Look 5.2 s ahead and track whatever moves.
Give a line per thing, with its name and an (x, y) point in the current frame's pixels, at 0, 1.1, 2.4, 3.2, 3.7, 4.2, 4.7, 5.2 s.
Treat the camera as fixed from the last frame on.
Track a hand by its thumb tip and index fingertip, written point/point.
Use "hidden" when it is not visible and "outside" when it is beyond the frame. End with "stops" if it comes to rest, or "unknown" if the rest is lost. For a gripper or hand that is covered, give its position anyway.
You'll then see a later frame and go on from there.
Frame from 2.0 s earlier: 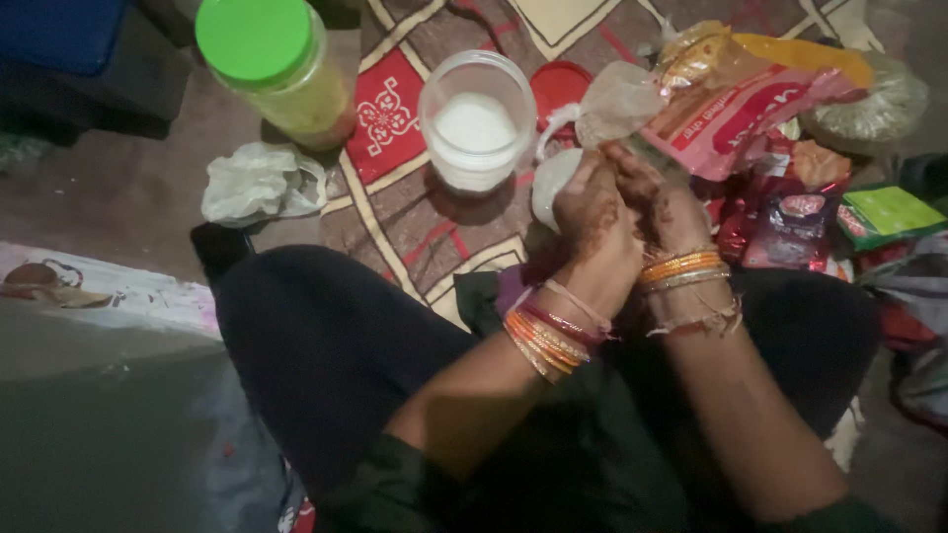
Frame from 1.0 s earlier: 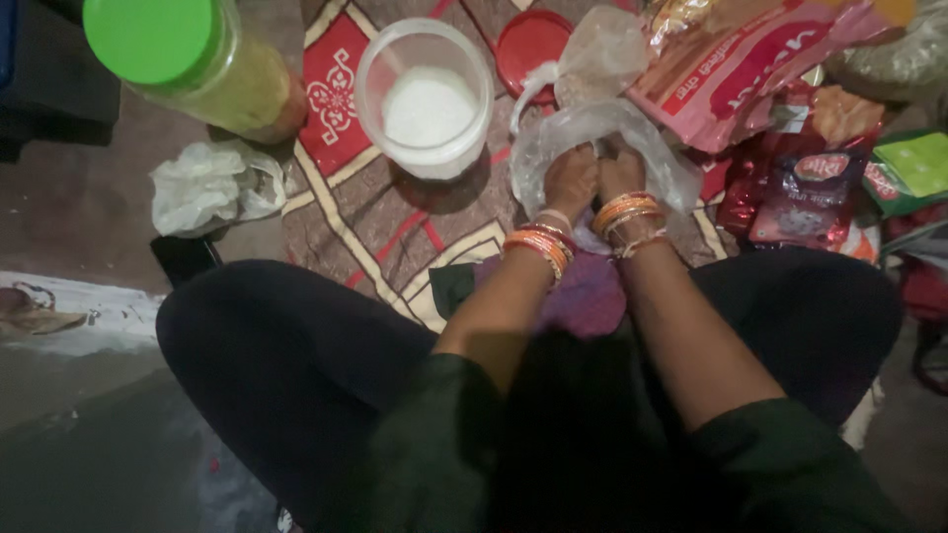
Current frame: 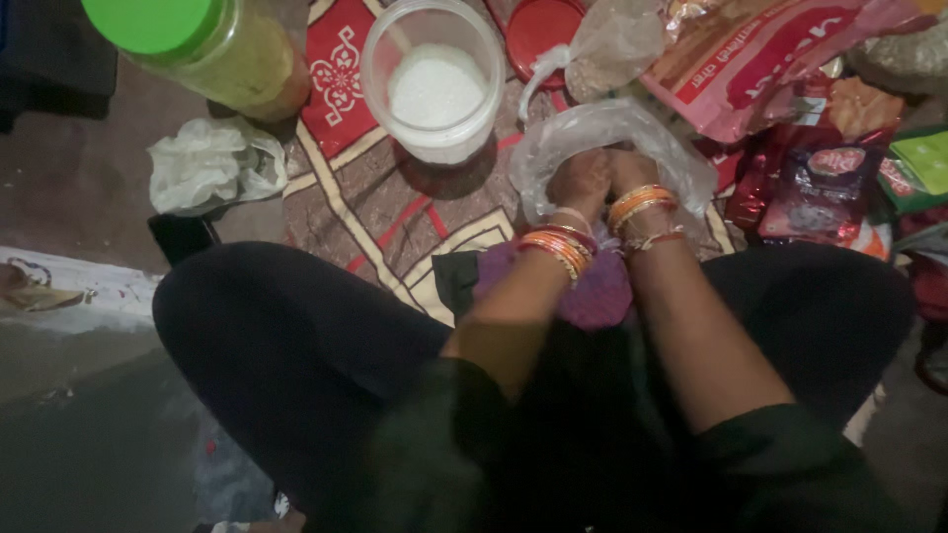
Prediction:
translucent plastic sugar bag: (607, 160) (607, 160) (607, 160) (607, 160) (607, 160) (599, 131) (601, 139) (586, 141)
left hand: (599, 158)/(596, 157) (575, 157)/(593, 154) (391, 61)/(416, 58) (481, 80)/(511, 83) (610, 210)/(620, 212) (595, 142)/(578, 150) (610, 173)/(606, 165) (593, 200)/(597, 164)
right hand: (601, 167)/(608, 168) (621, 160)/(604, 156) (451, 49)/(435, 52) (543, 101)/(501, 64) (614, 196)/(589, 178) (618, 152)/(623, 145) (625, 153)/(616, 142) (629, 172)/(624, 137)

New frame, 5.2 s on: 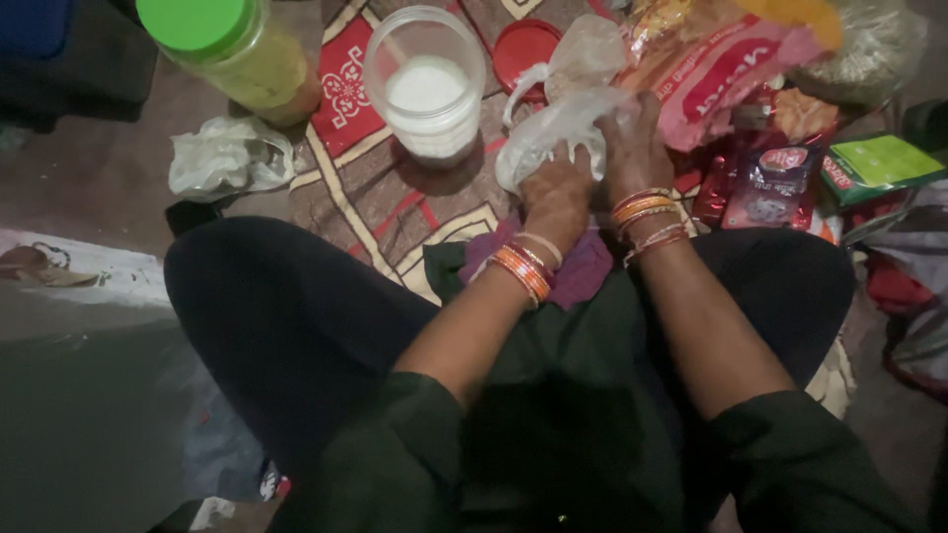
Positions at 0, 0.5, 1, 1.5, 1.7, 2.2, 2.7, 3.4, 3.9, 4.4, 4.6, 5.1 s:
translucent plastic sugar bag: (570, 139) (590, 127) (578, 112) (587, 144) (591, 133) (589, 142) (576, 143) (570, 151) stops
handful of white sugar: hidden hidden hidden hidden hidden hidden hidden (581, 151) (577, 170) (478, 75) (425, 63) hidden
left hand: (574, 185)/(576, 153) (598, 183)/(601, 52) (579, 135)/(581, 122) (563, 188)/(563, 191) (580, 180)/(578, 177) (556, 153)/(557, 153) (578, 146)/(579, 150) (566, 127)/(575, 127) (558, 143)/(572, 137) (440, 44)/(466, 49) (383, 35)/(404, 29) (391, 36)/(409, 36)
right hand: (603, 157)/(598, 124) (666, 127)/(641, 90) (607, 145)/(598, 125) (607, 159)/(611, 153) (572, 172)/(568, 152) (608, 166)/(600, 133) (586, 166)/(583, 146) (596, 135)/(582, 135) (598, 143)/(582, 139) (492, 38)/(477, 34) (437, 30)/(429, 47) (422, 37)/(422, 46)

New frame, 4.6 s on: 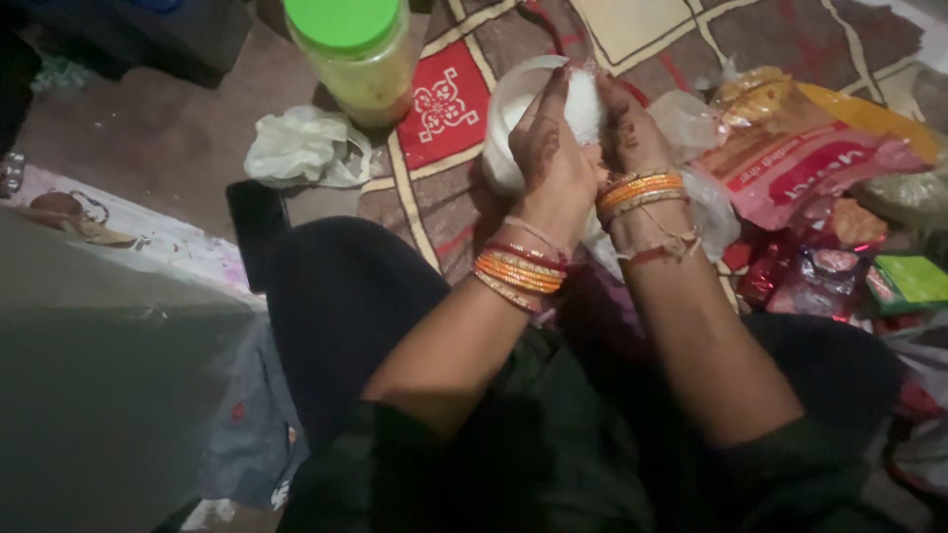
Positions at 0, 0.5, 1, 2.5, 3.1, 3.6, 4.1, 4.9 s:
handful of white sugar: hidden hidden hidden hidden hidden hidden (653, 193) (679, 236)
left hand: (558, 74)/(571, 71) (539, 71)/(554, 75) (544, 83)/(566, 91) (628, 221)/(628, 217) (640, 198)/(639, 197) (647, 215)/(651, 214) (639, 188)/(645, 188) (675, 207)/(683, 205)
right hand: (607, 81)/(586, 93) (575, 80)/(564, 87) (589, 98)/(567, 91) (650, 240)/(673, 214) (681, 233)/(682, 204) (649, 215)/(652, 200) (662, 196)/(652, 199) (694, 219)/(675, 214)

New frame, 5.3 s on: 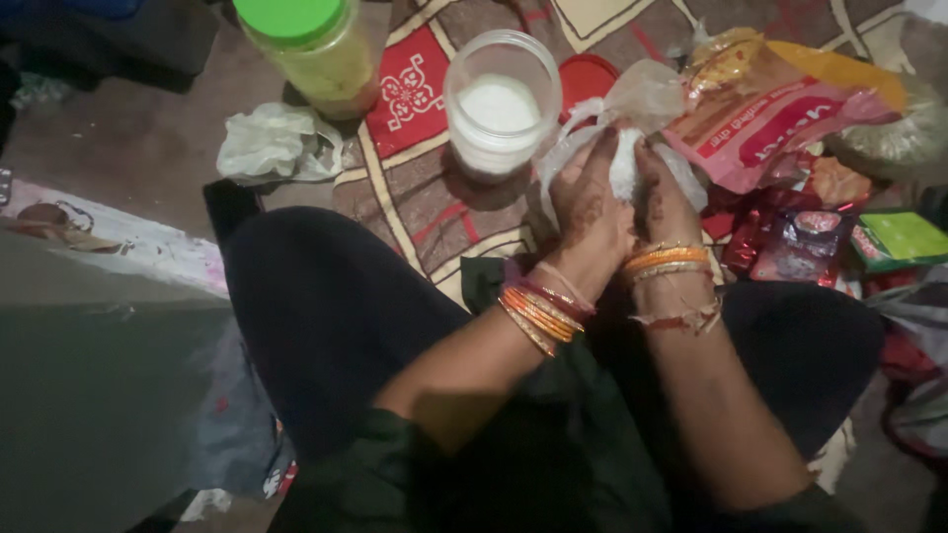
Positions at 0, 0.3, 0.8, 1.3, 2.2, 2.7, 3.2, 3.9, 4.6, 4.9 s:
translucent plastic sugar bag: (616, 178) (616, 178) (616, 178) (616, 178) (616, 178) (616, 178) (618, 179) (626, 194) (635, 186) (636, 180)
handful of white sugar: (625, 163) (558, 90) hidden hidden hidden hidden hidden hidden hidden hidden
left hand: (610, 128)/(621, 119) (531, 56)/(545, 46) (485, 44)/(505, 43) (481, 55)/(511, 62) (623, 162)/(648, 170) (623, 191)/(618, 190) (608, 188)/(596, 171) (605, 212)/(594, 202) (598, 198)/(593, 172) (602, 187)/(599, 172)
right hand: (644, 145)/(624, 132) (574, 70)/(556, 72) (509, 54)/(498, 63) (515, 67)/(503, 67) (647, 182)/(633, 169) (625, 181)/(627, 167) (629, 177)/(631, 154) (642, 203)/(648, 198) (672, 185)/(665, 171) (625, 183)/(624, 163)

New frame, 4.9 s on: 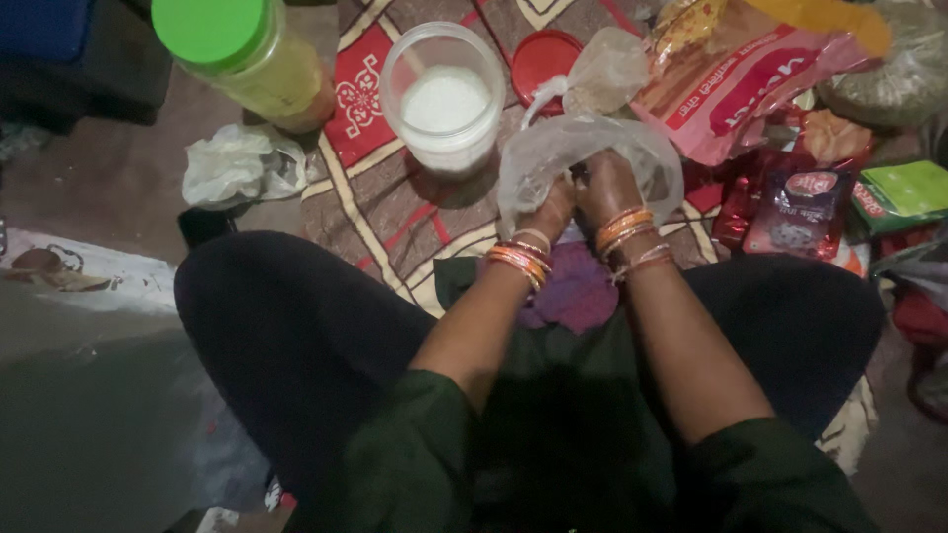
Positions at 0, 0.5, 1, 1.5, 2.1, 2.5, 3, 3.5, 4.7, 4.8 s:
translucent plastic sugar bag: (588, 166) (583, 175) (584, 185) stops
handful of white sugar: hidden hidden (575, 171) (591, 186) (568, 173) (445, 93) hidden hidden hidden hidden
left hand: (567, 174)/(563, 158) (566, 193)/(568, 179) (570, 193)/(568, 167) (573, 158)/(590, 150) (544, 143)/(564, 125) (412, 50)/(430, 45) (395, 36)/(410, 47) (498, 91)/(511, 92) (587, 189)/(593, 198) (587, 192)/(593, 195)
right hand: (575, 171)/(571, 151) (575, 188)/(578, 174) (595, 150)/(591, 162) (605, 166)/(600, 155) (583, 156)/(576, 132) (457, 63)/(443, 69) (431, 63)/(418, 66) (539, 109)/(523, 89) (589, 188)/(586, 195) (592, 187)/(589, 195)

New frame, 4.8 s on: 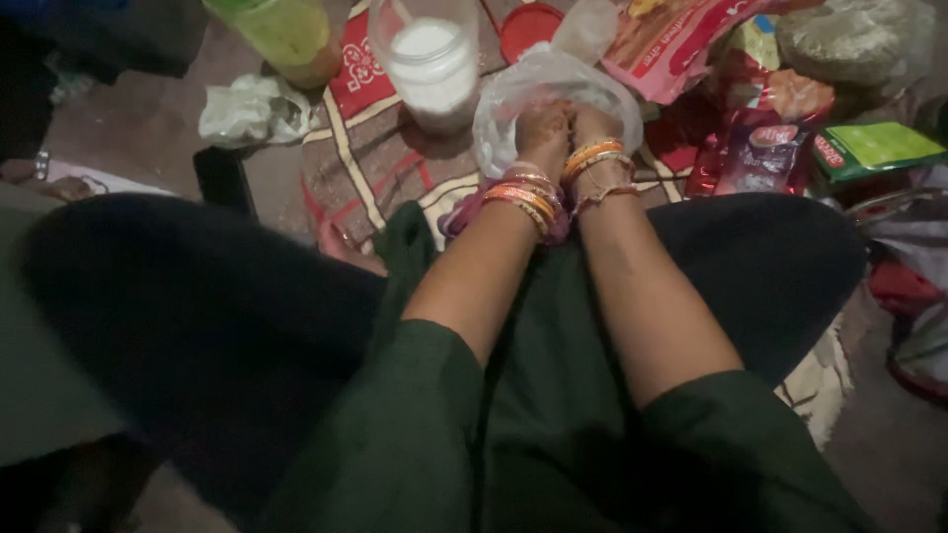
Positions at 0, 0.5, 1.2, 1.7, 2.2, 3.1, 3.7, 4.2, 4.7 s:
translucent plastic sugar bag: (555, 113) (555, 113) (555, 113) (593, 104) (585, 114) (577, 121) (578, 99) (588, 96) (592, 122)
left hand: (565, 106)/(571, 111) (589, 96)/(596, 99) (591, 115)/(588, 121) (591, 142)/(598, 132) (577, 139)/(581, 129) (552, 143)/(557, 140) (550, 128)/(560, 122) (566, 112)/(566, 111) (561, 134)/(570, 131)
right hand: (572, 107)/(571, 120) (595, 105)/(597, 113) (595, 100)/(593, 99) (565, 96)/(577, 90) (563, 133)/(571, 121) (556, 137)/(577, 116) (562, 131)/(572, 93) (573, 119)/(577, 111) (572, 154)/(567, 149)

